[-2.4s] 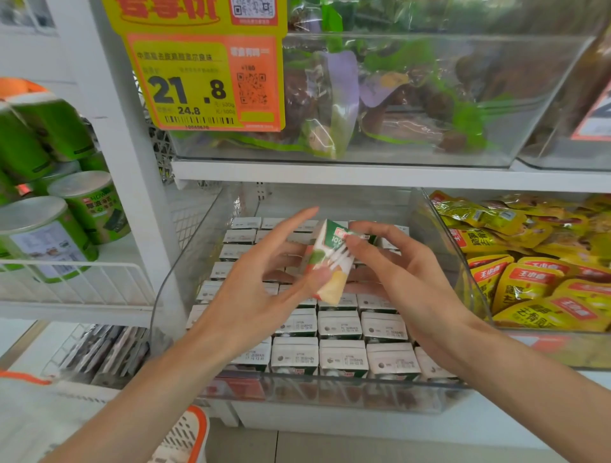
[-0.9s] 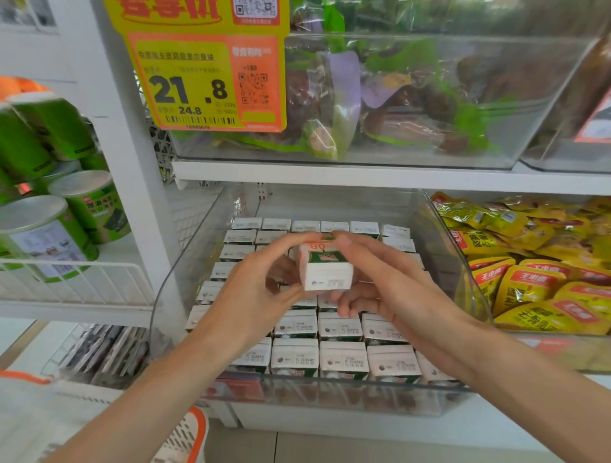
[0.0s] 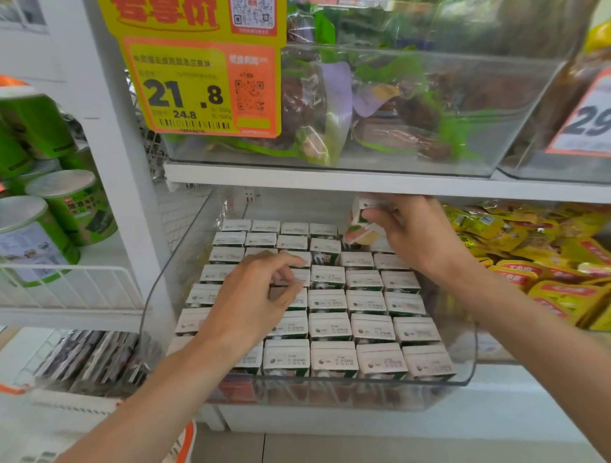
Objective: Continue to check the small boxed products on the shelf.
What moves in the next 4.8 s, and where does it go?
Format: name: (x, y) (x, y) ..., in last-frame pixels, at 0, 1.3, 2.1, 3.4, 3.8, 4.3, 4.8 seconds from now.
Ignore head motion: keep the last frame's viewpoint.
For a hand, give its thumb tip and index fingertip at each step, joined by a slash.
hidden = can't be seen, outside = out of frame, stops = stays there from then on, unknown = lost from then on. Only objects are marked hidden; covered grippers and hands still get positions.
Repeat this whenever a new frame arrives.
green and white juice carton with yellow fruit: (368, 221) (352, 243) hidden hidden hidden (359, 247) (359, 247)
green and white apple juice carton: (326, 249) (326, 249) (332, 238) (321, 267) (324, 261) (315, 265) (317, 268)
left hand: (302, 285)/(308, 262) (300, 285)/(308, 276) (301, 280)/(297, 233) (294, 250)/(317, 251) (314, 254)/(329, 250) (313, 260)/(313, 250) (311, 269)/(300, 250)
right hand: (371, 213)/(367, 206) (334, 242)/(332, 228) (333, 247)/(335, 220) (342, 267)/(343, 263) (349, 268)/(339, 266) (330, 271)/(331, 258) (326, 277)/(320, 257)

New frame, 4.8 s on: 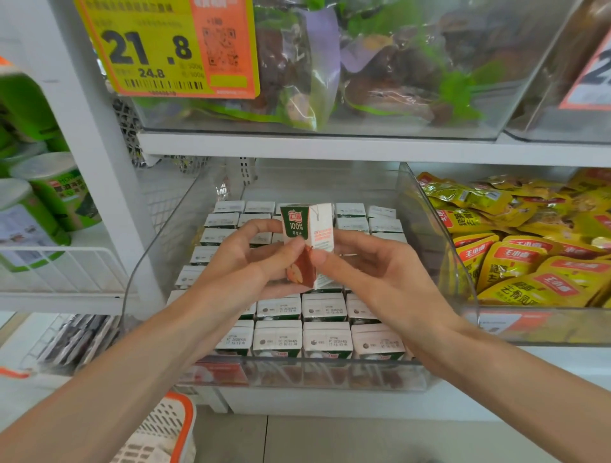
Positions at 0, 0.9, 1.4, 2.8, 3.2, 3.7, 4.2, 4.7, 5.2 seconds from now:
green and white apple juice carton: (308, 245) (314, 247) (308, 246) (313, 238) (322, 239) (327, 237) (318, 237) (344, 232) (334, 238)
left hand: (301, 245)/(292, 228) (304, 251)/(306, 238) (303, 247)/(313, 230) (306, 261)/(304, 216) (301, 242)/(308, 214) (325, 263)/(327, 221) (320, 272)/(319, 213) (330, 262)/(340, 215) (337, 267)/(335, 219)
right hand: (316, 254)/(312, 234) (334, 250)/(334, 237) (335, 248)/(324, 232) (325, 266)/(335, 236) (341, 240)/(338, 229) (318, 266)/(322, 231) (311, 277)/(327, 225) (354, 211)/(323, 245) (349, 218)/(333, 236)

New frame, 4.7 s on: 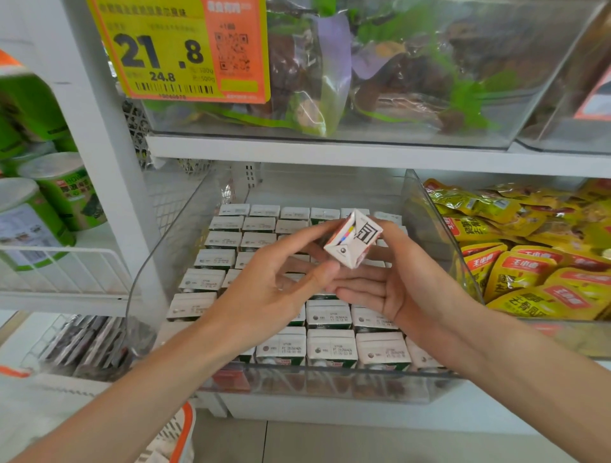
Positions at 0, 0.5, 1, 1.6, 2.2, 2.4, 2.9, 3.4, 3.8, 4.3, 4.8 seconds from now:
green and white apple juice carton: (352, 240) (341, 246) (328, 245) (346, 219) (326, 209) (322, 221) (321, 232) (318, 237) (318, 237) hidden hidden
green and white apple juice carton: (291, 227) (291, 227) (291, 227) (291, 227) (291, 227) (291, 227) (291, 227) (290, 228) (290, 215) (316, 247) (328, 259)
left hand: (337, 269)/(347, 221) (343, 274)/(342, 225) (330, 280)/(325, 220) (300, 272)/(301, 230) (294, 278)/(301, 253) (302, 279)/(307, 249) (309, 279)/(323, 259) (306, 279)/(314, 253) (303, 273)/(309, 254) (309, 264)/(313, 222) (319, 261)/(323, 231)
right hand: (361, 218)/(329, 252) (356, 225)/(339, 242) (312, 281)/(330, 222) (340, 224)/(352, 189) (324, 198)/(332, 178) (318, 225)/(324, 200) (319, 242)/(315, 216) (293, 229)/(296, 219) (295, 211)/(300, 200) (329, 253)/(332, 224) (357, 261)/(359, 244)

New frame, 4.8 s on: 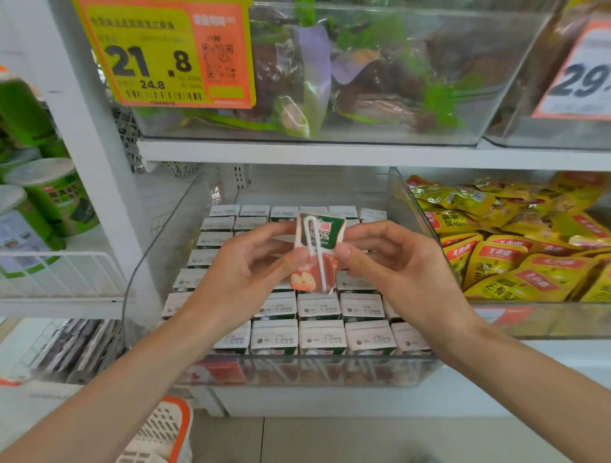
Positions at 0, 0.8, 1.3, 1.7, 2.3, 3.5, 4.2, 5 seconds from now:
left hand: (308, 255)/(310, 227) (297, 253)/(313, 240) (313, 253)/(318, 240) (297, 246)/(310, 238) (302, 256)/(299, 229) (310, 254)/(302, 228) (317, 285)/(317, 229) (327, 278)/(312, 222)
right hand: (343, 254)/(345, 239) (342, 250)/(334, 249) (327, 253)/(320, 246) (331, 253)/(332, 246) (329, 263)/(333, 249) (314, 268)/(315, 236) (319, 285)/(317, 231) (323, 269)/(318, 225)

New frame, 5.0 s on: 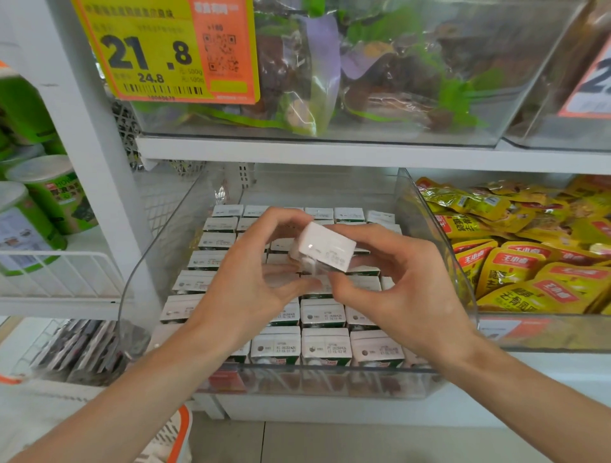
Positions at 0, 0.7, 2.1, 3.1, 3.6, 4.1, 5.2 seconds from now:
green and white apple juice carton: (323, 251) (334, 261) (323, 252) (305, 244) (313, 221) (287, 210) (285, 227)
left hand: (332, 284)/(317, 225) (345, 295)/(323, 196) (321, 285)/(305, 199) (309, 272)/(311, 233) (276, 270)/(272, 235) (265, 271)/(264, 250) (241, 259)/(248, 244)
right hand: (328, 275)/(324, 228) (351, 237)/(354, 210) (341, 240)/(335, 240) (320, 266)/(324, 217) (322, 225)/(325, 196) (290, 205)/(289, 180) (260, 231)/(262, 218)

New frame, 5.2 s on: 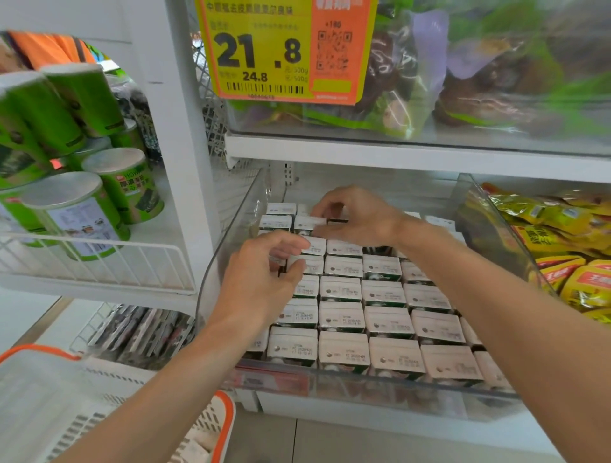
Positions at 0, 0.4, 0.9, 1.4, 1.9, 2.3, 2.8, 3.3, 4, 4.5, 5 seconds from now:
green and white apple juice carton: (309, 224) (330, 211) (388, 251) (398, 264) (406, 262) (409, 260) (391, 261) (397, 261) (390, 265) (395, 256) (398, 258)
left hand: (302, 260)/(310, 245) (306, 247)/(291, 202) (370, 259)/(376, 231) (384, 267)/(383, 239) (369, 262)/(378, 239) (379, 278)/(380, 241) (380, 273)/(389, 253) (393, 267)/(377, 238) (391, 271)/(379, 243) (360, 266)/(362, 241) (386, 259)/(386, 242)
right hand: (315, 231)/(316, 218) (339, 219)/(343, 196) (409, 271)/(407, 243) (415, 269)/(411, 255) (424, 262)/(421, 250) (427, 260)/(421, 258) (408, 268)/(399, 252) (404, 277)/(403, 248) (399, 279)/(395, 257) (410, 264)/(406, 263) (405, 272)/(393, 264)

